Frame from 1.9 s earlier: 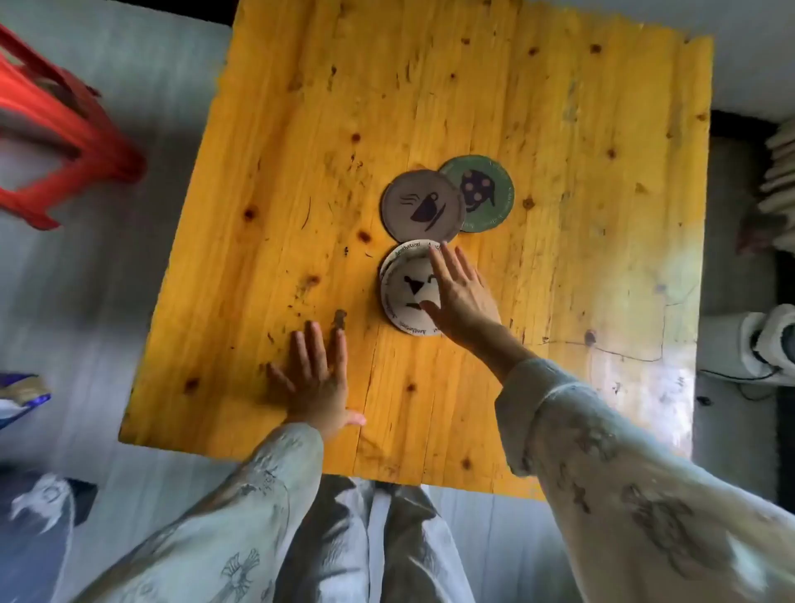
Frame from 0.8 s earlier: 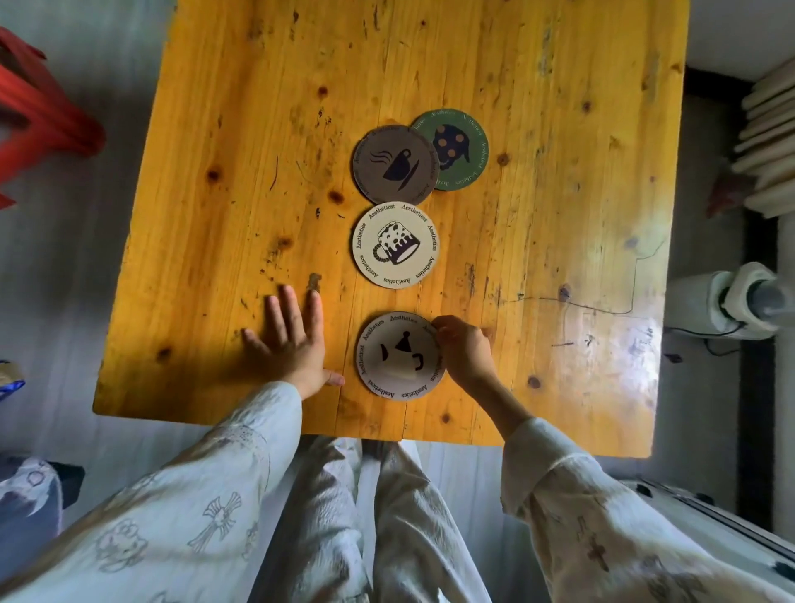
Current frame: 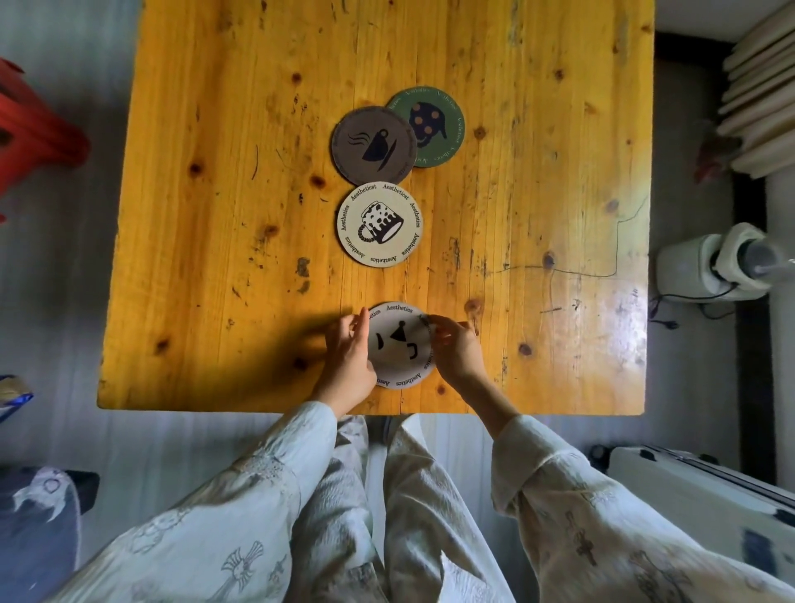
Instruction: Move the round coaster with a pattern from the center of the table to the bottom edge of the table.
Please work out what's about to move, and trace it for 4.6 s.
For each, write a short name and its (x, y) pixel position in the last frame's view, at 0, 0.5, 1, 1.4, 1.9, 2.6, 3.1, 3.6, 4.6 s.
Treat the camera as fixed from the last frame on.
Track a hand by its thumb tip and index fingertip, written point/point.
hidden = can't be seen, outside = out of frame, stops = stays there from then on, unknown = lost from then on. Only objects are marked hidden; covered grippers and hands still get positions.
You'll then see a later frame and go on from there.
light gray coaster with kettle pattern: (395, 346) (397, 359) (396, 367) stops
left hand: (363, 359)/(363, 300) (360, 385)/(365, 329) (362, 395)/(368, 338) (365, 407)/(375, 349) (423, 369)/(426, 331) outside outside outside (585, 243)/(544, 246)
right hand: (437, 331)/(428, 313) (439, 347)/(430, 328) (439, 352)/(430, 337) (438, 356)/(430, 340) (531, 383)/(525, 364) outside outside outside (621, 151)/(591, 158)

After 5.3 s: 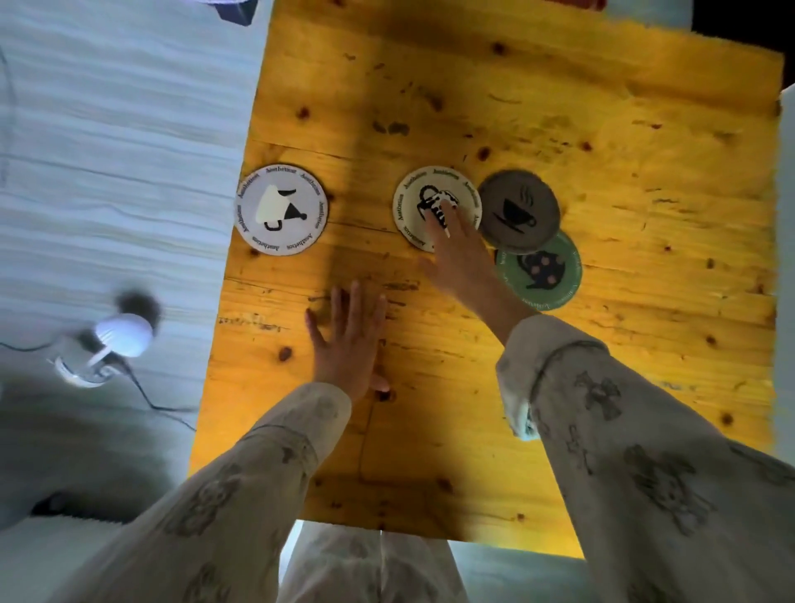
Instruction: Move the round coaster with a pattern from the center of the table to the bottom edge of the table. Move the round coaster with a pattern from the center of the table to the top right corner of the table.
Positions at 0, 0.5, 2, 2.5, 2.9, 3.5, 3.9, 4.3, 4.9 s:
cream coaster with mug pattern: (436, 208) (439, 221) (478, 428) (478, 452) (490, 466) (490, 488) (491, 490) (491, 490) (494, 480)
left hand: (390, 380)/(378, 289) (390, 381)/(379, 291) (432, 448)/(452, 441) (434, 458)/(440, 446) (453, 478)/(471, 456) (449, 509)/(474, 477) (452, 506)/(475, 477) (454, 505)/(476, 479) (487, 398)/(476, 357)
right hand: (419, 255)/(429, 207) (437, 254)/(435, 239) (505, 411)/(503, 386) (521, 444)/(520, 414) (538, 468)/(532, 444) (543, 496)/(536, 470) (543, 502)/(536, 476) (544, 502)/(536, 476) (581, 421)/(577, 397)

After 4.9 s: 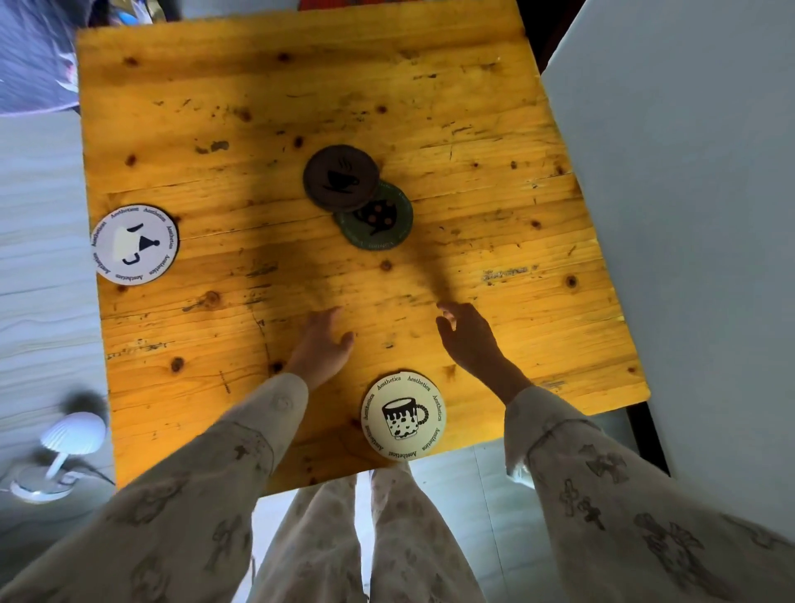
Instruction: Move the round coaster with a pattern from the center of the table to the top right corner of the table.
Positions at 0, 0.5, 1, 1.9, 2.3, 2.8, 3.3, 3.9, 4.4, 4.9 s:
brown coaster with coffee cup pattern: (340, 178) (340, 178) (342, 176) (460, 203) (456, 204) (466, 196) (494, 197) (519, 184) (535, 178) (536, 177)
left hand: (355, 332)/(341, 305) (348, 310)/(325, 229) (346, 309)/(323, 229) (437, 244)/(448, 201) (446, 237)/(457, 177) (474, 228)/(453, 166) (480, 224)/(472, 179) (505, 209)/(498, 160) (522, 202)/(514, 150) (519, 204)/(508, 156)
right hand: (439, 321)/(437, 307) (366, 217)/(365, 186) (364, 205)/(352, 192) (519, 266)/(529, 238) stops

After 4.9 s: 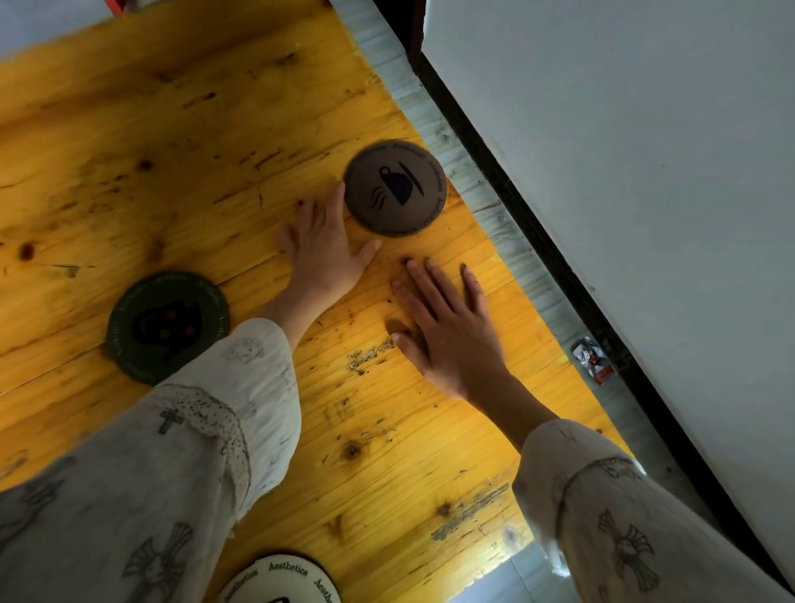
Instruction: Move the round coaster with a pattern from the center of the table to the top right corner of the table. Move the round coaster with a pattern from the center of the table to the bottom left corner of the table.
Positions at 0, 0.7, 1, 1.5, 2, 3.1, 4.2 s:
left hand: (375, 237)/(337, 177) outside outside outside outside outside outside
right hand: (392, 329)/(397, 277) (237, 575)/(231, 501) outside outside outside outside outside

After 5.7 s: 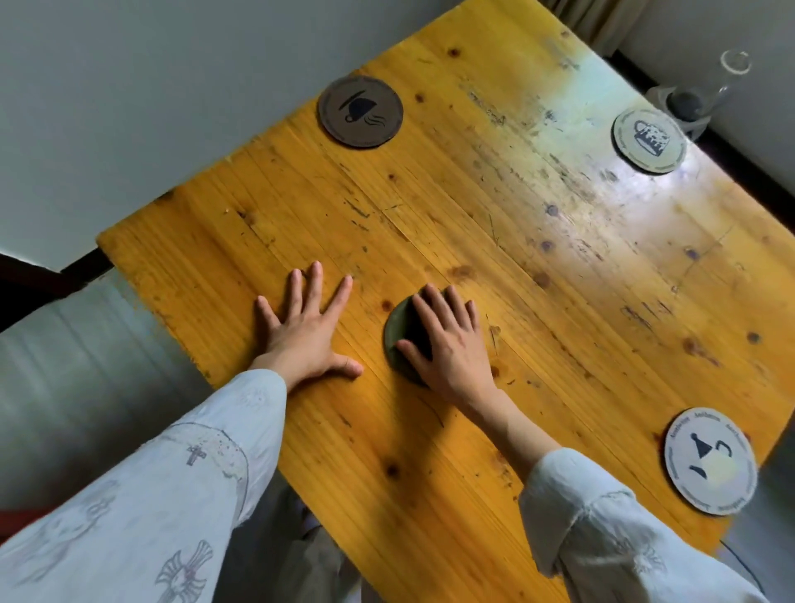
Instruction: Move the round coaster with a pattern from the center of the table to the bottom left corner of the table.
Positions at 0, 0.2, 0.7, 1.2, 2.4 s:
green coaster with dotted teapot pattern: (422, 338) (420, 361) (409, 366) (336, 396) (314, 424)
left hand: (366, 371)/(348, 274) (366, 370)/(349, 275) (360, 355)/(388, 302) (267, 407)/(291, 357) (244, 435)/(272, 396)
right hand: (399, 341)/(412, 294) (446, 344)/(453, 306) (451, 349)/(451, 341) (378, 362)/(382, 346) (352, 385)/(354, 371)

